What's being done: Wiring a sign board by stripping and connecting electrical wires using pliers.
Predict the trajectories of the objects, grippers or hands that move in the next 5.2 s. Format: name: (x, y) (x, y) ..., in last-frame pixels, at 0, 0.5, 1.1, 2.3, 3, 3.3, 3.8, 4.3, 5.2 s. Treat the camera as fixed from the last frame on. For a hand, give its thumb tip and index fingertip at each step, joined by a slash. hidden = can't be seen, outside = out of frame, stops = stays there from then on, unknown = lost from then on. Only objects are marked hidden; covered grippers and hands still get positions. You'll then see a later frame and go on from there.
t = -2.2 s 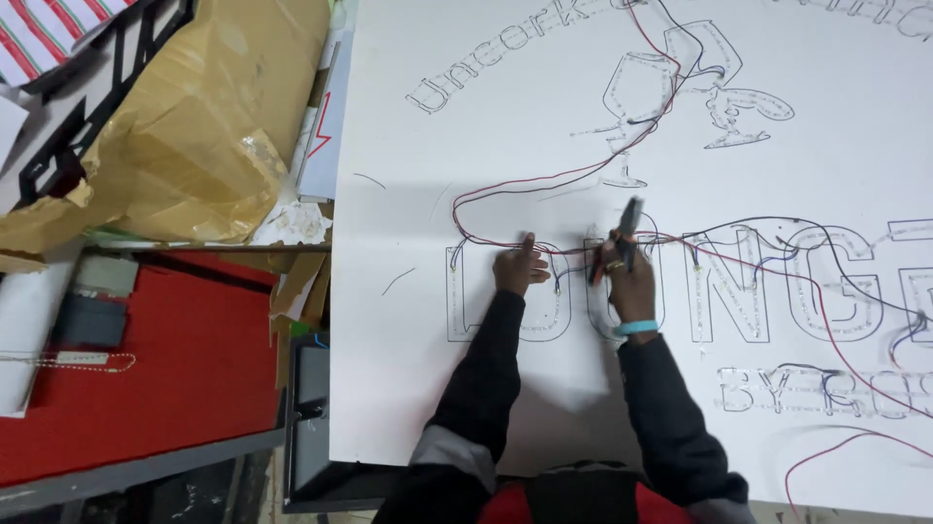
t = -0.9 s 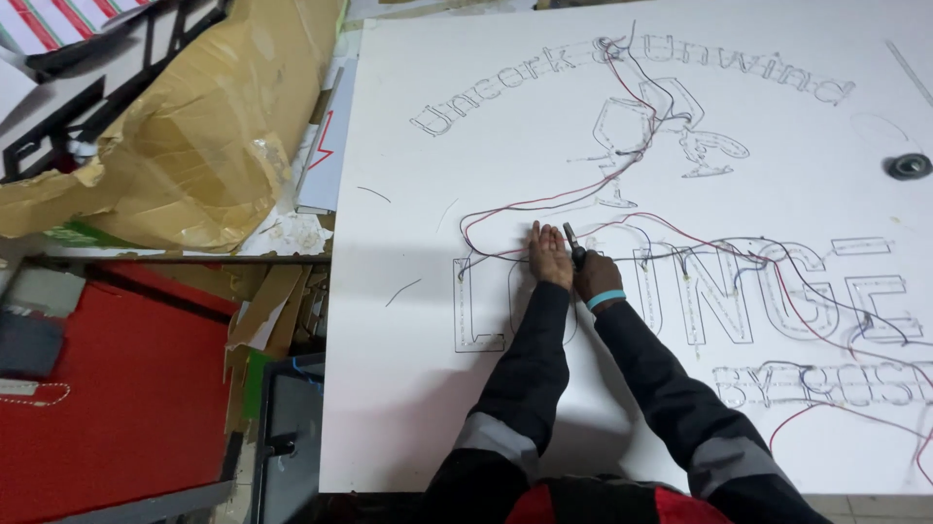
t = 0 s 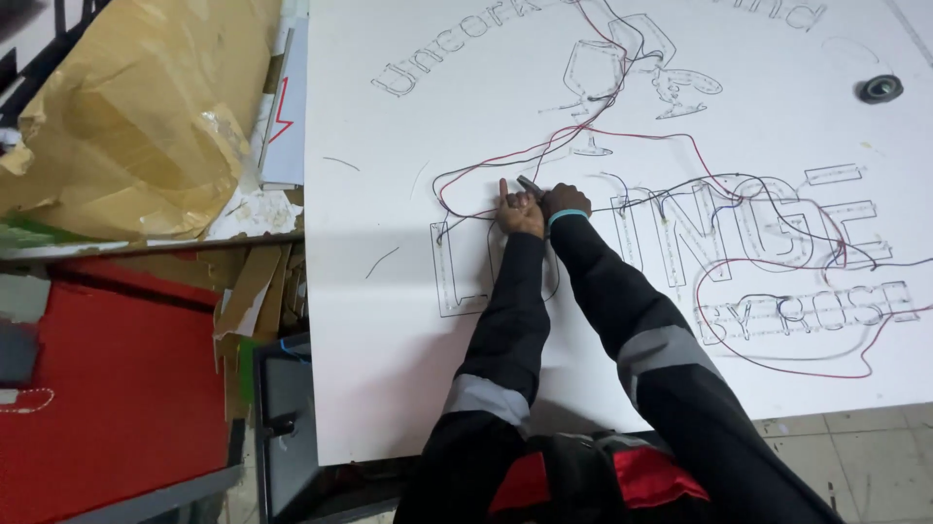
pliers with orange and black handles: (539, 195) (572, 185) (542, 210) (551, 203) (637, 207) stops
long red wire: (525, 192) (514, 186) (511, 194) (523, 211) (514, 193) (506, 198) (522, 210) (513, 192) (523, 202)
left hand: (502, 193)/(501, 178) (507, 188)/(500, 176) (518, 212)/(521, 208) (498, 215)/(501, 202) (503, 206)/(510, 211) (496, 210)/(497, 203) (528, 218)/(527, 214) (507, 192)/(514, 190) (527, 209)/(525, 206)
right hand: (547, 194)/(555, 203) (570, 203)/(580, 205) (527, 227)/(539, 238) (552, 210)/(558, 215) (549, 217)/(549, 212) (517, 227)/(519, 221) (523, 225)/(521, 218) (538, 217)/(526, 210) (525, 199)/(520, 199)

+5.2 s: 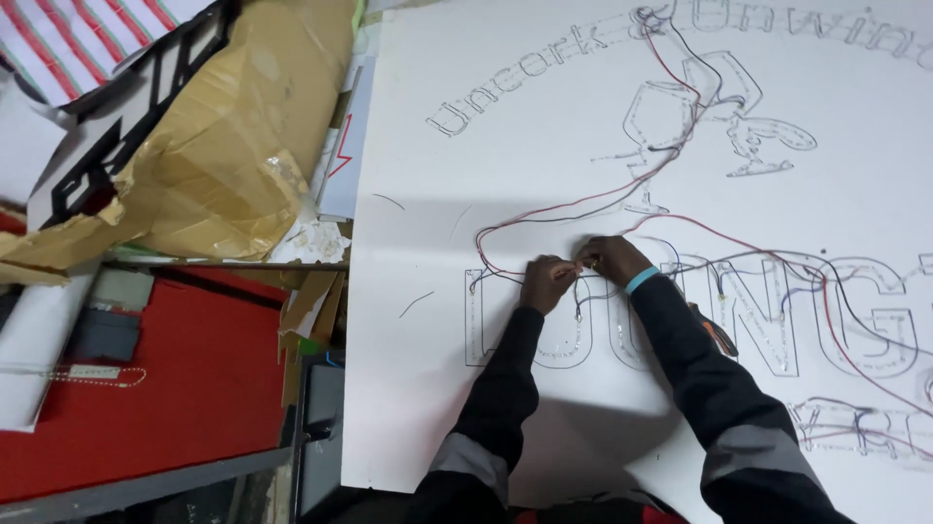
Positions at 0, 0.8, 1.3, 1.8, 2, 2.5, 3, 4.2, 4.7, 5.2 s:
right hand: (580, 262)/(575, 260) (588, 262)/(586, 261) (596, 281)/(594, 268) (586, 273)/(585, 266) (589, 267)/(589, 263) (593, 261)/(600, 261) (585, 279)/(587, 268) (587, 281)/(590, 279) (578, 267)/(583, 270) (575, 272)/(580, 274)

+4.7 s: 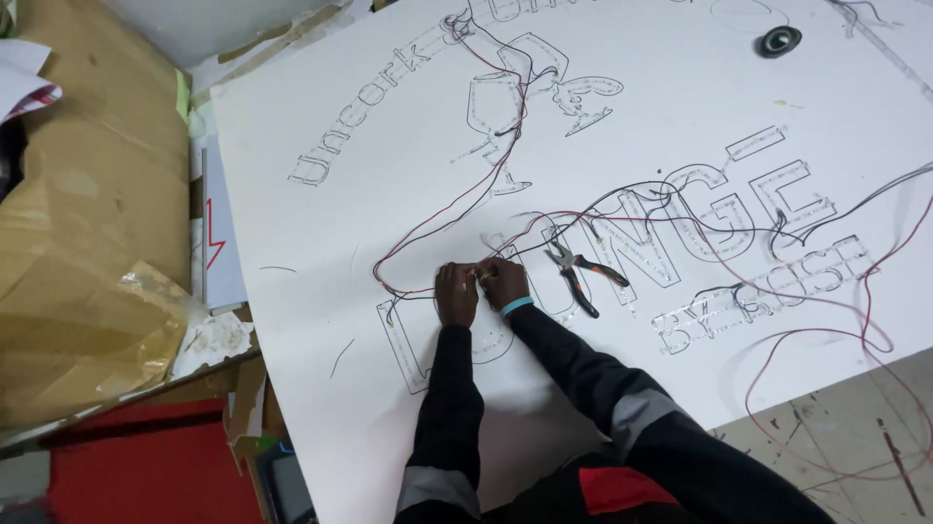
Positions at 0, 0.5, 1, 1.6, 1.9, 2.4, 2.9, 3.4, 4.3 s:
right hand: (474, 268)/(479, 269) (472, 274)/(478, 274) (472, 267)/(471, 256) (472, 260)/(469, 250) (473, 275)/(476, 266) (475, 268)/(479, 274) (474, 262)/(482, 271) (478, 266)/(476, 261) (471, 263)/(468, 252)

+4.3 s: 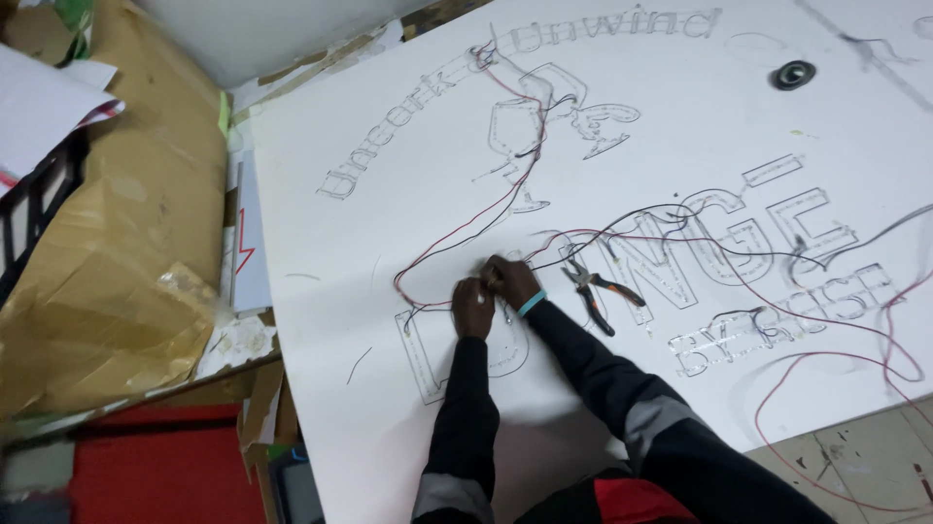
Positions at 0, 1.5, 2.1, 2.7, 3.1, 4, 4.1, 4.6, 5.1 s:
long red wire: (485, 282) (503, 282) (504, 271) (498, 262) (495, 263) (501, 268) (501, 273) (498, 270) (499, 265)
long black wire: (547, 265) (509, 277) (509, 243) (486, 255) stops
left hand: (484, 286)/(484, 287) (490, 300)/(491, 303) (490, 268)/(502, 263) (501, 267)/(501, 262) (498, 267)/(492, 267) (494, 268)/(498, 267) (495, 272)/(499, 269) (500, 271)/(497, 272) (497, 270)/(495, 265)
right hand: (488, 279)/(486, 267) (528, 296)/(526, 296) (515, 287)/(506, 286) (495, 257)/(489, 257) (490, 259)/(491, 257) (523, 278)/(513, 266) (514, 290)/(502, 276) (503, 266)/(501, 265) (504, 258)/(504, 258)

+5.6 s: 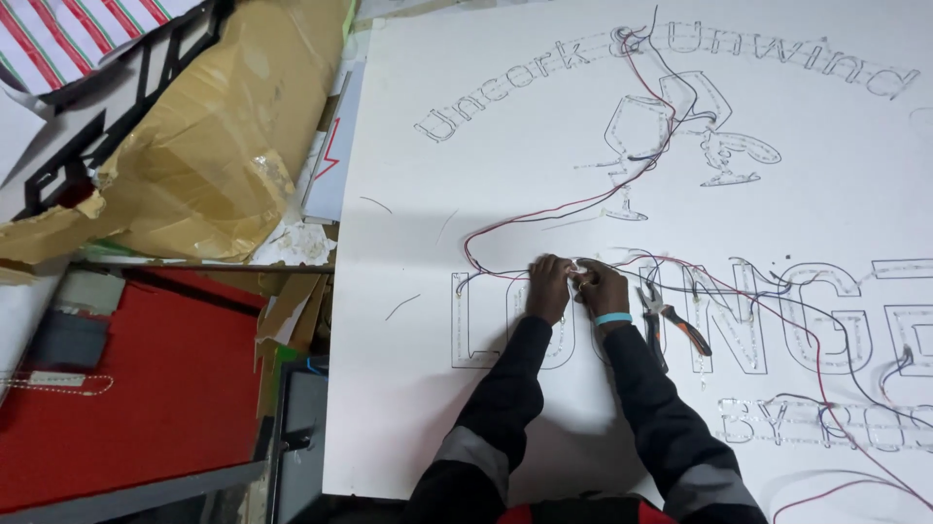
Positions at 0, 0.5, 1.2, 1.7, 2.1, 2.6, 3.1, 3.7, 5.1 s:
right hand: (575, 282)/(572, 261) (573, 269)/(576, 267) (592, 246)/(589, 234) (579, 273)/(577, 265) (582, 258)/(579, 256) (574, 278)/(582, 264) (582, 267)/(578, 260) (580, 262)/(574, 258) (575, 264)/(578, 261)

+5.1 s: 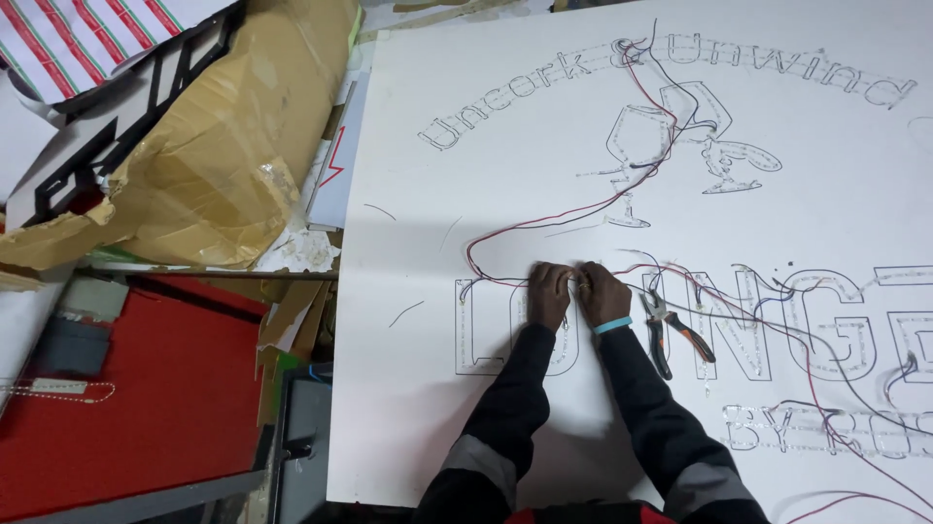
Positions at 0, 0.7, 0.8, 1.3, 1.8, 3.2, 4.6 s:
right hand: (579, 272)/(583, 269) (595, 256)/(596, 255) (594, 262)/(596, 256) (577, 282)/(582, 273) (582, 280)/(584, 276) (582, 271)/(577, 265) (745, 332)/(765, 293)

